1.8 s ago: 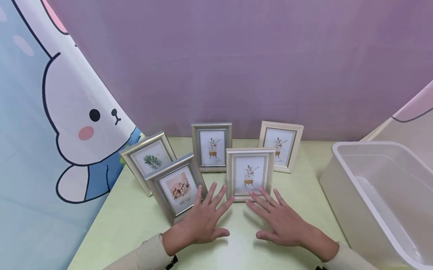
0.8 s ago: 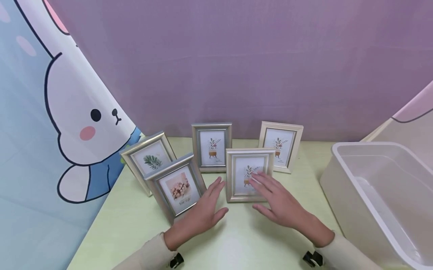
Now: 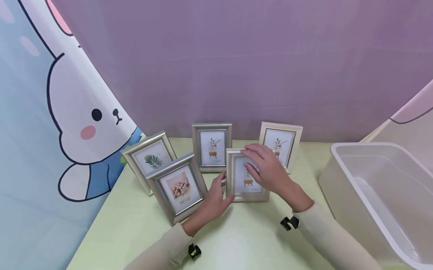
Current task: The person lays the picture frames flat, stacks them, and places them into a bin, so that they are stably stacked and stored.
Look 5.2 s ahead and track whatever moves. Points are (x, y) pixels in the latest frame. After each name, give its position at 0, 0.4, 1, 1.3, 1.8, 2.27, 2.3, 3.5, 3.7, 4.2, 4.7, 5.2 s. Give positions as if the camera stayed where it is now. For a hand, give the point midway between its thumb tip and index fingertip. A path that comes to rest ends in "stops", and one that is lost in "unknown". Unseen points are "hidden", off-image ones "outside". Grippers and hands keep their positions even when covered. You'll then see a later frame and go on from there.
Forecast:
cream picture frame with potted plant print: (249, 175) (249, 176) (249, 176) (248, 174) (250, 171) (246, 176) (246, 177) (248, 180) (250, 181) (254, 181) (254, 188) (254, 188)
left hand: (228, 183) (228, 182) (229, 186) (228, 183) (225, 174) (226, 167) (226, 167) (226, 164) stops
right hand: (242, 158) (237, 151) (235, 152) (238, 149) (254, 145) (269, 160) (270, 162) (278, 176) (282, 176) (288, 177) (288, 180) unknown

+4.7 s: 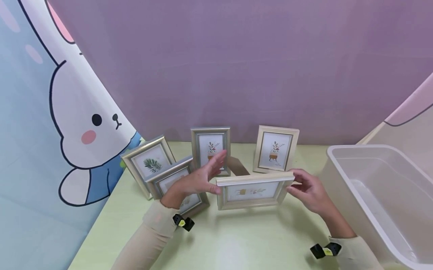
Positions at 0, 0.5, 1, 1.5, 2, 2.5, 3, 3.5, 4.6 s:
cream picture frame with potted plant print: (252, 191) (252, 190) (251, 186) (251, 185) (251, 186) (250, 192) (251, 201) (251, 210) (255, 225)
left hand: (222, 168) (222, 168) (223, 168) (223, 174) (223, 177) (223, 175) (225, 178) (225, 187) (230, 203)

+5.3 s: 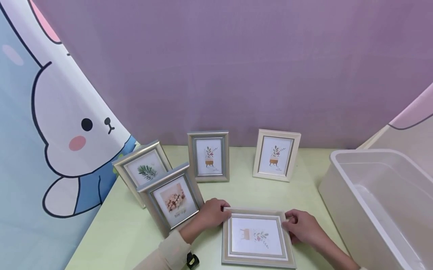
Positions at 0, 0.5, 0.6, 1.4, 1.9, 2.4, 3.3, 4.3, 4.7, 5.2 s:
silver picture frame with pink flowers: (175, 200) (175, 200) (175, 200) (175, 200) (175, 200) (175, 202) (175, 201) (177, 198) (189, 197) (204, 190)
left hand: (229, 212) (228, 211) (228, 211) (196, 195) (146, 190) (153, 209) (161, 221) (160, 219) (162, 212) (173, 196)
right hand: (282, 222) (282, 221) (282, 220) (268, 183) (228, 172) (178, 175) (152, 182) (160, 178) (190, 172) (218, 166)

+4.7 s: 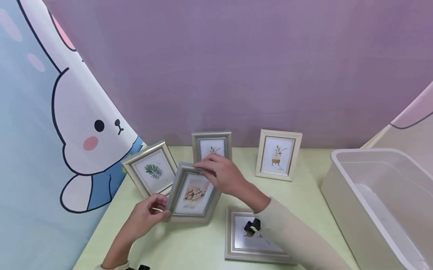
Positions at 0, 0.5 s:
silver picture frame with pink flowers: (194, 194) (208, 187)
left hand: (168, 208) (179, 192)
right hand: (194, 169) (221, 164)

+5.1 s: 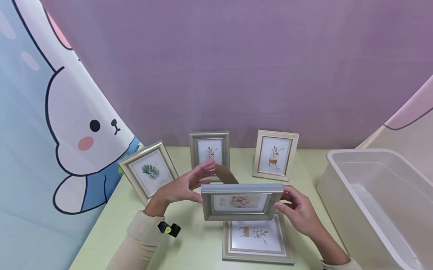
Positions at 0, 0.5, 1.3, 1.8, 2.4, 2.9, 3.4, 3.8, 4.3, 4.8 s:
silver picture frame with pink flowers: (241, 202) (242, 197) (244, 195) (245, 198) (248, 206) (249, 216) (250, 223) (252, 226) (254, 228) (257, 229)
left hand: (209, 179) (210, 175) (212, 181) (213, 181) (215, 185) (216, 195) (220, 203) (221, 206) (223, 208) (226, 208)
right hand: (273, 196) (275, 195) (276, 194) (278, 191) (280, 191) (277, 197) (276, 205) (277, 209) (278, 211) (280, 212)

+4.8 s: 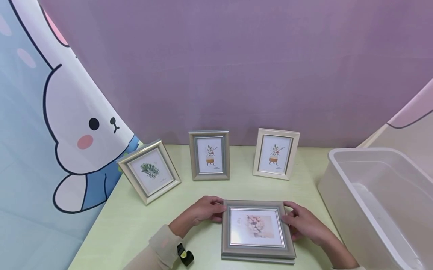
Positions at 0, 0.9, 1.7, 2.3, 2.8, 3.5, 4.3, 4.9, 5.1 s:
left hand: (225, 207) (223, 204) (197, 170) (193, 165) (194, 169) (193, 170) (194, 167) (193, 165) (193, 164)
right hand: (280, 212) (281, 207) (251, 170) (220, 134) (206, 129) (203, 133) (208, 130) (213, 128) (215, 128)

